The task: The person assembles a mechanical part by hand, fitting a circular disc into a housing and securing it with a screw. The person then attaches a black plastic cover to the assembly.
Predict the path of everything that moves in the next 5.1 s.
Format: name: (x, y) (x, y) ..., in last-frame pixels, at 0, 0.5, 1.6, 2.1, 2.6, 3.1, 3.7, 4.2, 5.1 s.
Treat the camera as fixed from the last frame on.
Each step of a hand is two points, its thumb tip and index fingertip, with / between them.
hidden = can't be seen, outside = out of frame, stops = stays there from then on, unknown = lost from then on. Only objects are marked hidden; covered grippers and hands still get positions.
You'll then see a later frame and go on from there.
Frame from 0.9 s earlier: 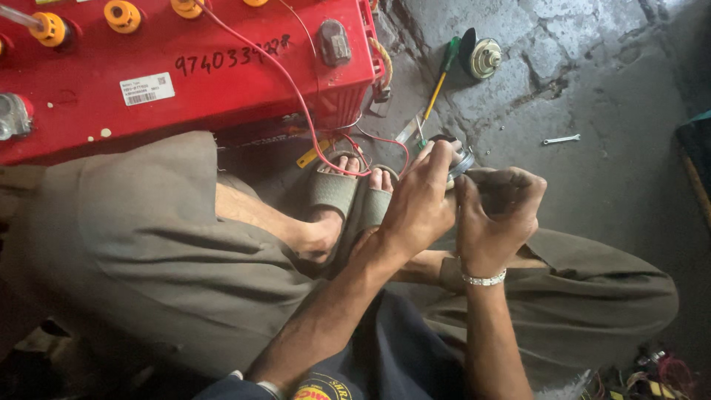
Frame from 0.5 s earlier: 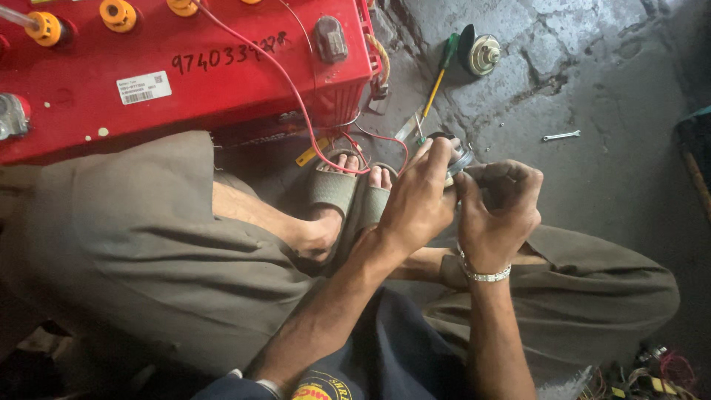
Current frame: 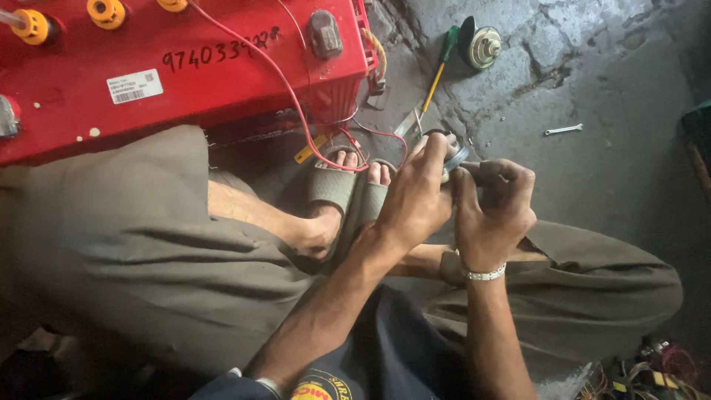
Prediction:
round metal horn assembly with black cover: (449, 153) (450, 152) (454, 153) (457, 154) (458, 155) (457, 154) (457, 154) (457, 164) (458, 181)
left hand: (454, 175)/(450, 147) (452, 175)/(450, 143) (457, 178)/(455, 147) (460, 178)/(459, 146) (462, 182)/(463, 143) (462, 181)/(463, 144) (458, 179)/(459, 143) (467, 185)/(470, 148) (467, 203)/(463, 169)
right hand: (463, 169)/(489, 166) (458, 170)/(472, 166) (463, 172)/(469, 169) (461, 177)/(473, 169) (462, 179)/(475, 169) (461, 177)/(473, 168) (466, 172)/(478, 163) (481, 174)/(485, 141) (472, 191)/(487, 141)

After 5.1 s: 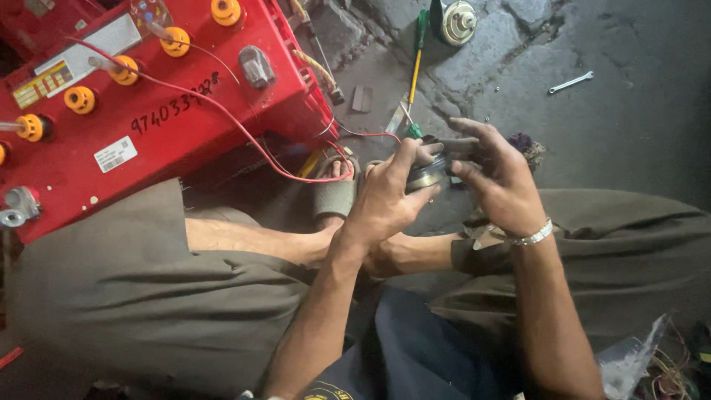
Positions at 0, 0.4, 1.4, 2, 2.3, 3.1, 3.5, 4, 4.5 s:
round metal horn assembly with black cover: (425, 167) (424, 167) (427, 159) (426, 158) (429, 161) (445, 166) (442, 158) (442, 159) (432, 164)
left hand: (440, 187)/(425, 155) (440, 185)/(424, 155) (445, 177)/(424, 148) (444, 176)/(426, 144) (447, 180)/(430, 142) (438, 169)/(428, 124) (457, 175)/(438, 121) (466, 184)/(423, 128) (456, 178)/(427, 135)
right hand: (442, 174)/(448, 120) (442, 171)/(449, 121) (491, 213)/(518, 181) (491, 204)/(512, 185) (490, 178)/(506, 168) (473, 157)/(475, 136) (462, 176)/(464, 159) (460, 173)/(459, 163) (461, 157)/(456, 155)

